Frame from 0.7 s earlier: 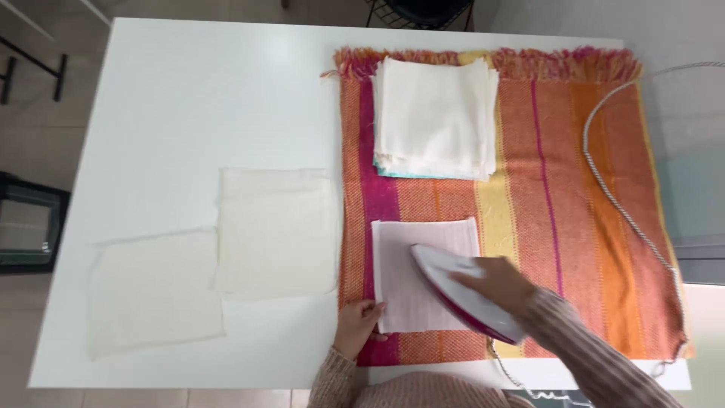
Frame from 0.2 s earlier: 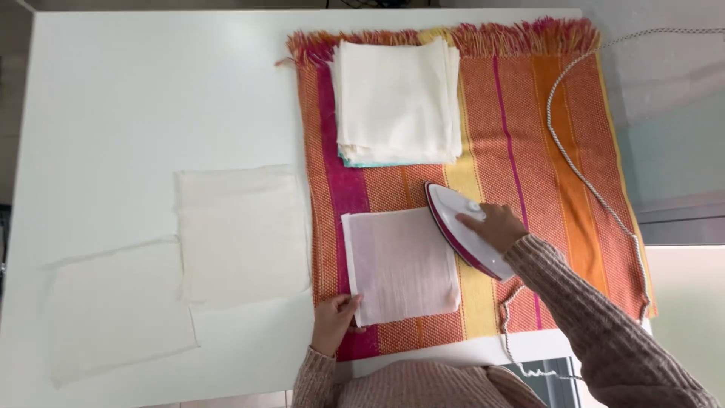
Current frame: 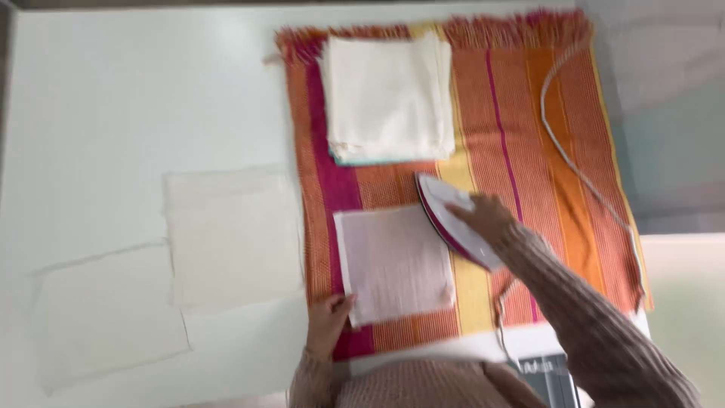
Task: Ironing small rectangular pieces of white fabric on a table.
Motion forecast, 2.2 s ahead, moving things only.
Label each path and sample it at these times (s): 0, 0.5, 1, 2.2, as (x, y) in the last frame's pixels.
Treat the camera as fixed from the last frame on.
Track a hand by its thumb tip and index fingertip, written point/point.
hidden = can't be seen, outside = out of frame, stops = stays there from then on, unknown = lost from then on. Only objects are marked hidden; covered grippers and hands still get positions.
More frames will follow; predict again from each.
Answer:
white and magenta iron: (458, 222) (482, 230) (533, 202) (533, 202)
thin white fabric square: (395, 264) (395, 264) (401, 254) (393, 100)
left hand: (355, 296)/(356, 304) (351, 272)/(352, 280) (350, 221)/(340, 220) (337, 40)/(336, 46)
right hand: (451, 208)/(470, 213) (460, 221)/(484, 219) (472, 216)/(469, 207) (445, 24)/(445, 24)

